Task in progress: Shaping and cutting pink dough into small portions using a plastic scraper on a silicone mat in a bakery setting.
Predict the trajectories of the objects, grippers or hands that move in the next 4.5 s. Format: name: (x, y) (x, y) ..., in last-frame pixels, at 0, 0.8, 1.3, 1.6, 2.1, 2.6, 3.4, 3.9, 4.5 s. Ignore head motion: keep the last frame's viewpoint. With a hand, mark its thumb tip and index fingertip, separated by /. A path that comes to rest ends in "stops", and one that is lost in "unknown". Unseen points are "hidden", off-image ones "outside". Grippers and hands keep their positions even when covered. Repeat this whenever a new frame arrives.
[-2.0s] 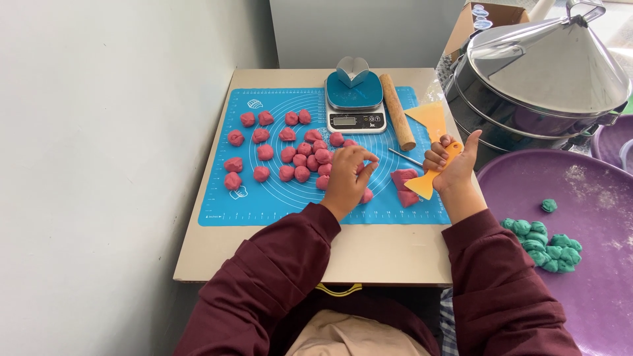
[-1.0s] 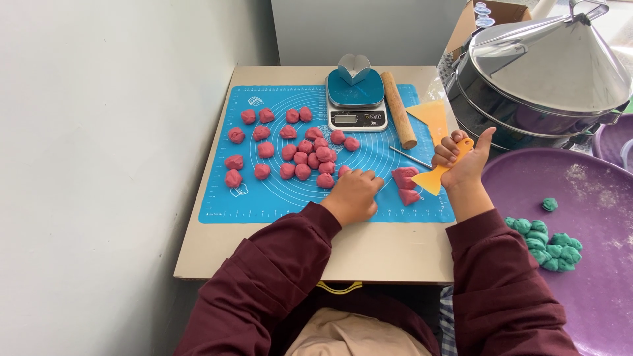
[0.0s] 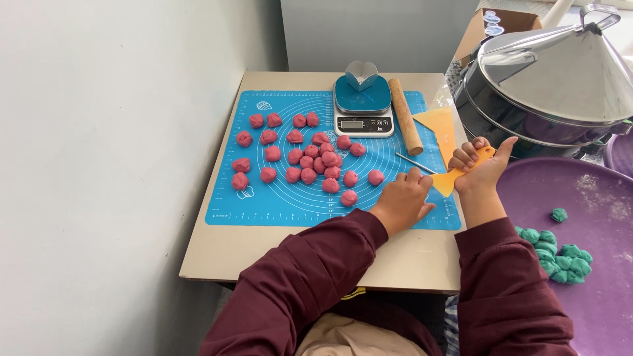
left hand: (432, 205)/(425, 183) (409, 212)/(413, 202) (417, 192)/(416, 191) (422, 186)/(417, 192) (407, 174)/(407, 193) (403, 185)/(414, 178) (400, 169)/(403, 188) (398, 180)/(405, 173) (395, 185)/(407, 182)
right hand: (515, 138)/(478, 145) (510, 137)/(474, 144) (508, 137)/(471, 144) (505, 137)/(469, 144) stops

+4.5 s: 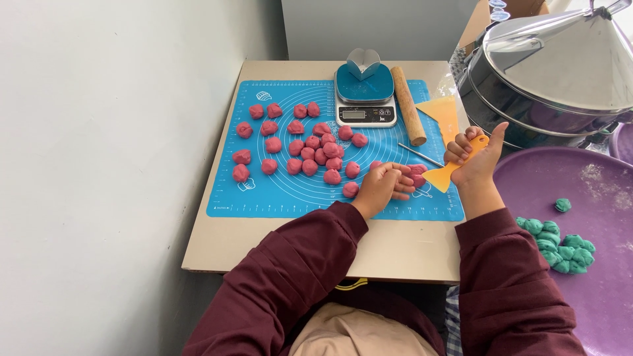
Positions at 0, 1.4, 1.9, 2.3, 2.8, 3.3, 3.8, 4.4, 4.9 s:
left hand: (398, 175)/(409, 172) (409, 177)/(414, 178) (399, 181)/(416, 184) (405, 176)/(412, 176) (413, 181)/(405, 190) (405, 177)/(412, 191) (413, 177)/(409, 185) (406, 177)/(413, 191) (407, 177)/(414, 177)

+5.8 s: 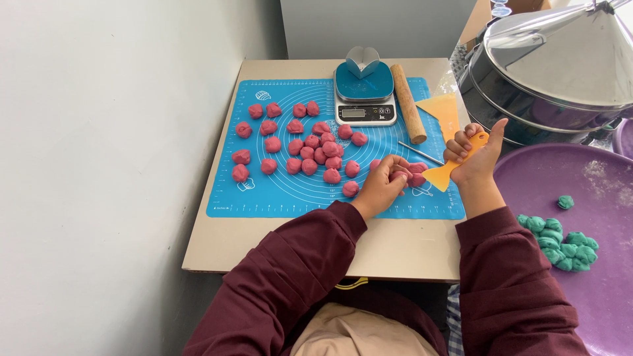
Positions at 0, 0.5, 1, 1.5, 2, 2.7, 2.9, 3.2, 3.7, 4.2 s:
orange plastic scraper with handle: (451, 165) (461, 156) (457, 158) (447, 164) (435, 170) (421, 177) (432, 170) (444, 166) (449, 163) (450, 164)
pink dough piece: (398, 177) (404, 174) (411, 185) hidden hidden hidden hidden hidden (402, 170) (399, 169)
left hand: (404, 178)/(408, 167) (398, 183)/(409, 167) (417, 194)/(417, 178) (420, 182)/(415, 178) (417, 184)/(411, 178) (412, 185)/(407, 177) (411, 185)/(407, 179) (411, 184)/(413, 177) (398, 175)/(412, 165) (393, 170)/(410, 167)
right hand: (506, 122)/(469, 133) (528, 120)/(484, 128) (527, 136)/(470, 135) (507, 138)/(445, 140) (486, 146)/(428, 154) (452, 138)/(412, 161) (486, 133)/(438, 152) (507, 131)/(458, 144) (517, 129)/(470, 137) (515, 127)/(467, 138)

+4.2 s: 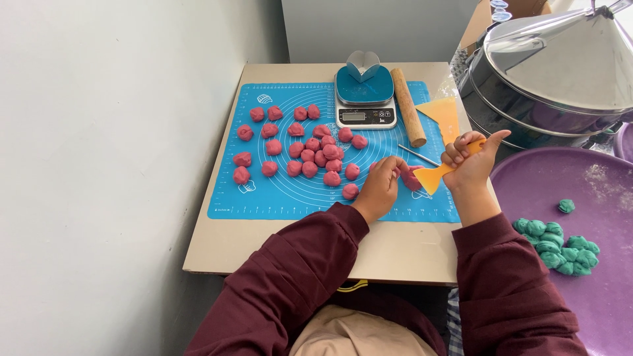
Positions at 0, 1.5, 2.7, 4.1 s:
left hand: (390, 174)/(406, 171) (408, 169)/(416, 176) (406, 169)/(402, 153) (394, 179)/(410, 169)

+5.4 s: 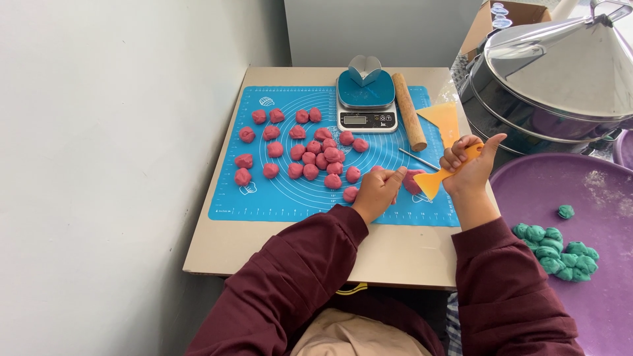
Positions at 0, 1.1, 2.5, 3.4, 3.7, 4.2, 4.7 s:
pink dough piece: hidden (395, 182) (391, 181) (370, 159) (378, 167) hidden hidden
left hand: (403, 168)/(399, 194) (401, 177)/(409, 176) (391, 182)/(396, 163) (367, 135)/(379, 146) (401, 162)/(391, 171) (413, 187)/(405, 167) (411, 181)/(414, 174)

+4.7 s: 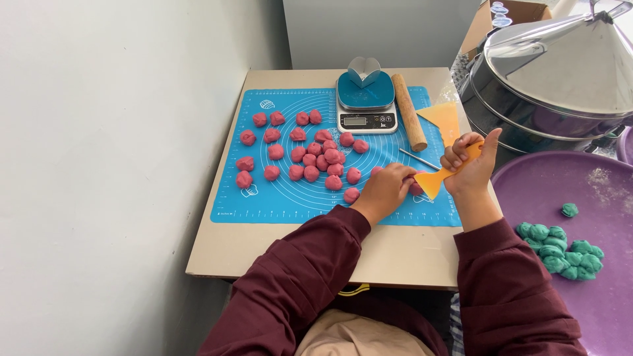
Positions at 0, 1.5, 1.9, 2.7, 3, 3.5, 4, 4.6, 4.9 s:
left hand: (412, 180)/(415, 173) (406, 186)/(406, 180) (404, 182)/(405, 177) (403, 180)/(402, 180) (400, 181)/(399, 186) (394, 182)/(403, 168) (404, 179)/(404, 182) (406, 189)/(410, 171) (405, 179)/(410, 165)
right hand: (501, 132)/(460, 145) (493, 134)/(455, 148) (504, 144)/(461, 153) (490, 139)/(452, 153) stops

